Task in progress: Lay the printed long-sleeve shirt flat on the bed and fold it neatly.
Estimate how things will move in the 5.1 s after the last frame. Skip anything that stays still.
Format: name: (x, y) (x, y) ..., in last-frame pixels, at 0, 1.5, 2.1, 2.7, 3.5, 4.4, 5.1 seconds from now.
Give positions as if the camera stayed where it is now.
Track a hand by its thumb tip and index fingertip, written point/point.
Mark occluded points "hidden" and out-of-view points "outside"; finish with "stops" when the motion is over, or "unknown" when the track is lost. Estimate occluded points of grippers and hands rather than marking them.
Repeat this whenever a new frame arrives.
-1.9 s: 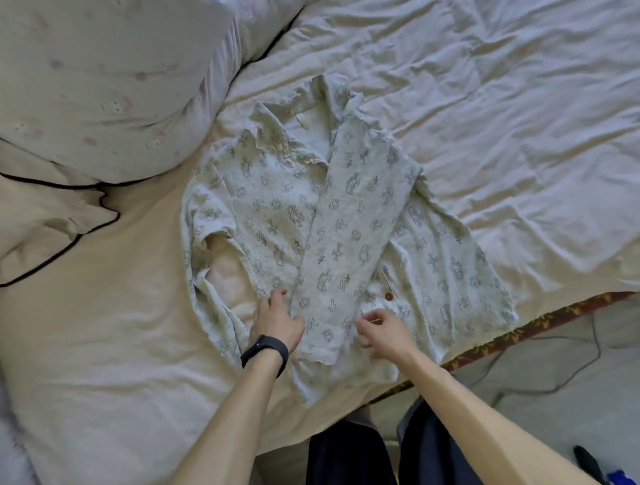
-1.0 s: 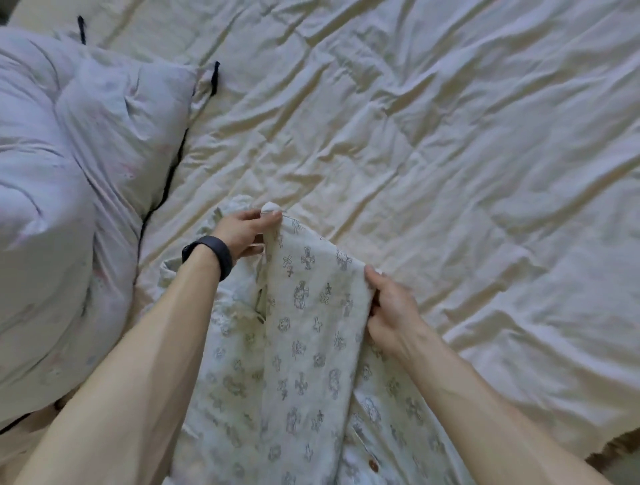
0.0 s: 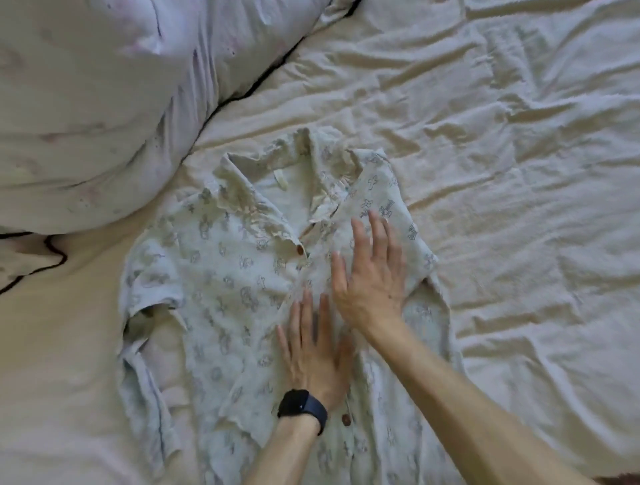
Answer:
pale green printed long-sleeve shirt: (295, 315) (190, 403) (174, 396) (113, 403) (71, 434) (131, 383) (212, 395)
left hand: (349, 331)/(319, 292) outside/(0, 452) (22, 439)/(32, 436) outside outside outside/(8, 404) (229, 477)/(228, 452)
right hand: (336, 252)/(355, 218) (163, 401)/(175, 356) (51, 396)/(49, 373) (45, 359)/(47, 336) outside (66, 367)/(69, 336) (211, 414)/(231, 387)

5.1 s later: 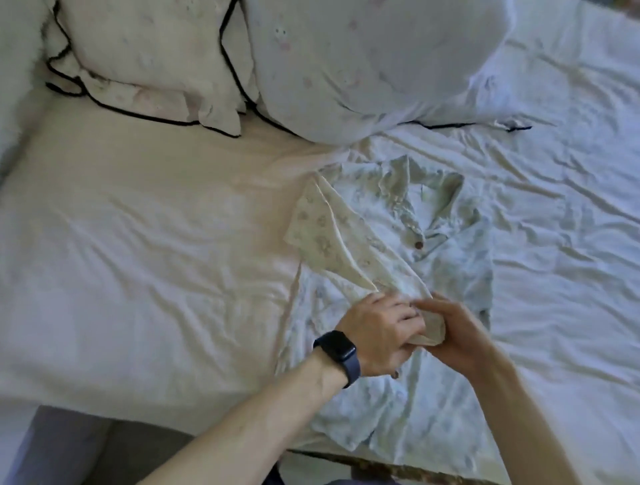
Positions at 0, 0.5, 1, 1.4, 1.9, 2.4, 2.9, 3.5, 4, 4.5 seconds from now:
pale green printed long-sleeve shirt: (390, 295) (404, 309) (414, 310) (398, 298) (388, 292) (390, 289) (393, 294) (394, 295) (393, 297) (400, 313)
left hand: (408, 345)/(412, 331) (399, 394)/(411, 355) (365, 323)/(372, 287) (314, 240)/(321, 230) (306, 239)/(309, 226) (336, 238)/(340, 215) (349, 236)/(342, 210) (357, 198)/(355, 177) (364, 298)/(374, 271) (305, 387)/(272, 370)
right hand: (408, 303)/(391, 299) (459, 398)/(461, 406) (460, 362)/(469, 358) (367, 196)/(383, 200) (341, 180)/(349, 184) (399, 249)/(396, 243) (419, 316)/(417, 317) (395, 294)/(408, 276) (394, 334)/(401, 309) (462, 430)/(481, 427)

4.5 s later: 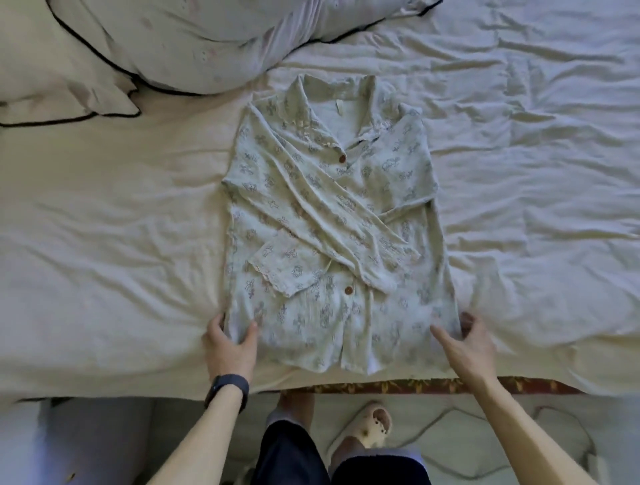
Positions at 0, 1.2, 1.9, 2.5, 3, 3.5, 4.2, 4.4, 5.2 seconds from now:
pale green printed long-sleeve shirt: (338, 230) (367, 341) (356, 248) (349, 219) (349, 211) (351, 203) (351, 210) (348, 206) (348, 206)
left hand: (257, 323)/(225, 317) outside (231, 212)/(225, 217) (238, 133)/(236, 138) (260, 129)/(246, 132) (246, 235)/(231, 257) (226, 266)/(229, 283) (329, 235)/(306, 207) (342, 173)/(339, 149)
right hand: (430, 326)/(456, 320) outside (495, 224)/(490, 216) (455, 134)/(449, 129) (417, 126)/(436, 115) (446, 240)/(463, 265) (470, 253)/(466, 269) (404, 235)/(421, 223) (350, 174)/(352, 151)

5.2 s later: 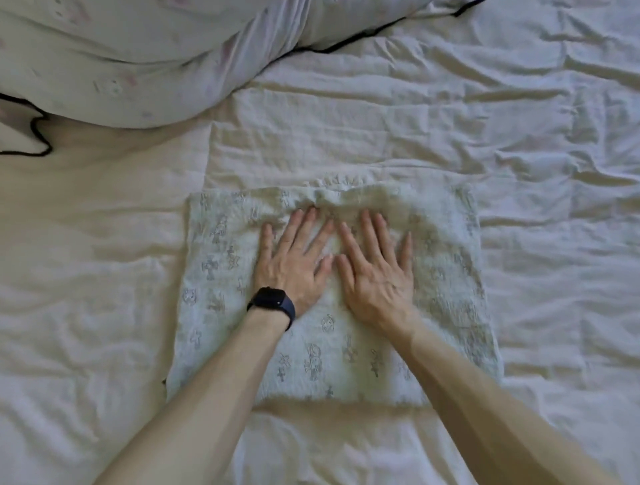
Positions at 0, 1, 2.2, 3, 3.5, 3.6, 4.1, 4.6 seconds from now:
pale green printed long-sleeve shirt: (333, 295) (333, 295) (355, 307) (350, 307) (348, 305) (330, 311) (261, 304) (256, 303)
left hand: (328, 252)/(326, 215) (224, 281)/(206, 250) (489, 389)/(487, 368) (483, 388)/(469, 368) (502, 412)/(472, 401) (456, 422)/(427, 406) (173, 395)/(179, 390) (173, 399)/(179, 397)
right hand: (339, 256)/(345, 220) (399, 298)/(420, 263) (534, 381)/(522, 333) (452, 237)/(447, 251) (474, 213)/(477, 202) (450, 201)/(457, 176) (210, 224)/(223, 201) (174, 246)/(191, 220)

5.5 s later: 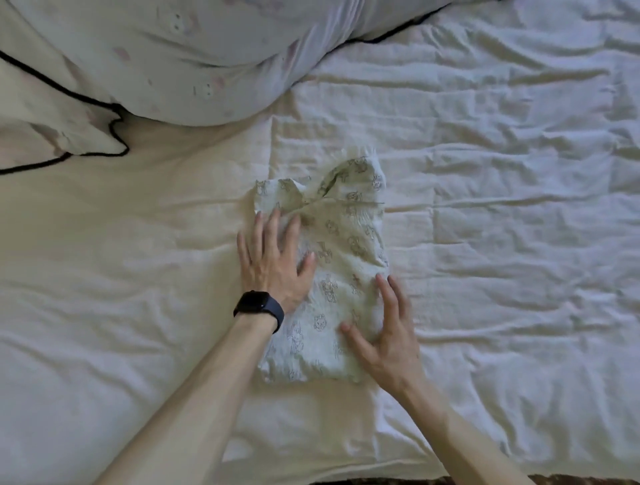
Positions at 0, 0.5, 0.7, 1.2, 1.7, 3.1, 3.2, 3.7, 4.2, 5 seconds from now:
pale green printed long-sleeve shirt: (325, 275) (345, 273) (346, 272) (350, 269) (352, 269) (324, 265) (324, 265) (324, 281) (342, 326) (373, 396)
left hand: (310, 251)/(294, 215) (378, 181)/(361, 160) (392, 177)/(375, 166) (344, 180)/(347, 168) (332, 184)/(345, 176) (297, 215)/(280, 179) (318, 272)/(301, 233) (281, 339)/(277, 348) (297, 397)/(284, 391) (314, 465)/(287, 439)
right hand: (345, 321)/(378, 273) (386, 210)/(398, 189) (381, 182)/(367, 143) (390, 178)/(387, 157) (373, 180)/(380, 180) (345, 222)/(360, 182) (329, 258)/(332, 220) (366, 343)/(374, 346) (408, 388)/(413, 391) (444, 440)/(457, 421)

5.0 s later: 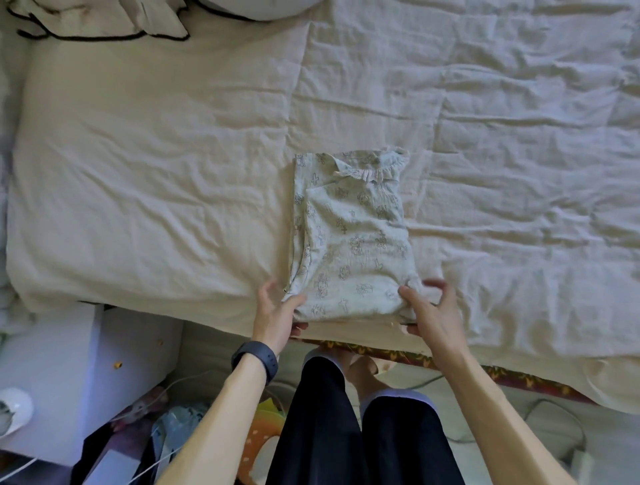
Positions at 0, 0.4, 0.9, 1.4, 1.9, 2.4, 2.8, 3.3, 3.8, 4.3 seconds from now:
pale green printed long-sleeve shirt: (353, 238) (350, 184) (347, 178) (350, 174) (350, 174) (350, 174) (349, 180) (351, 174) (397, 158) hidden
left hand: (299, 293)/(282, 279) (306, 190)/(302, 187) (296, 145)/(298, 174) (325, 160)/(313, 138) (344, 184)/(332, 156) (326, 170)/(303, 150) (304, 176)/(291, 180) (310, 173)/(307, 170) (339, 137)/(337, 118) unknown
right hand: (403, 284)/(419, 279) (399, 193)/(406, 176) (406, 142)/(402, 171) (400, 149)/(417, 136) (367, 167)/(375, 146) (379, 162)/(403, 143) (382, 179)/(404, 175) (389, 174)/(392, 166) (452, 165)/(462, 145) unknown

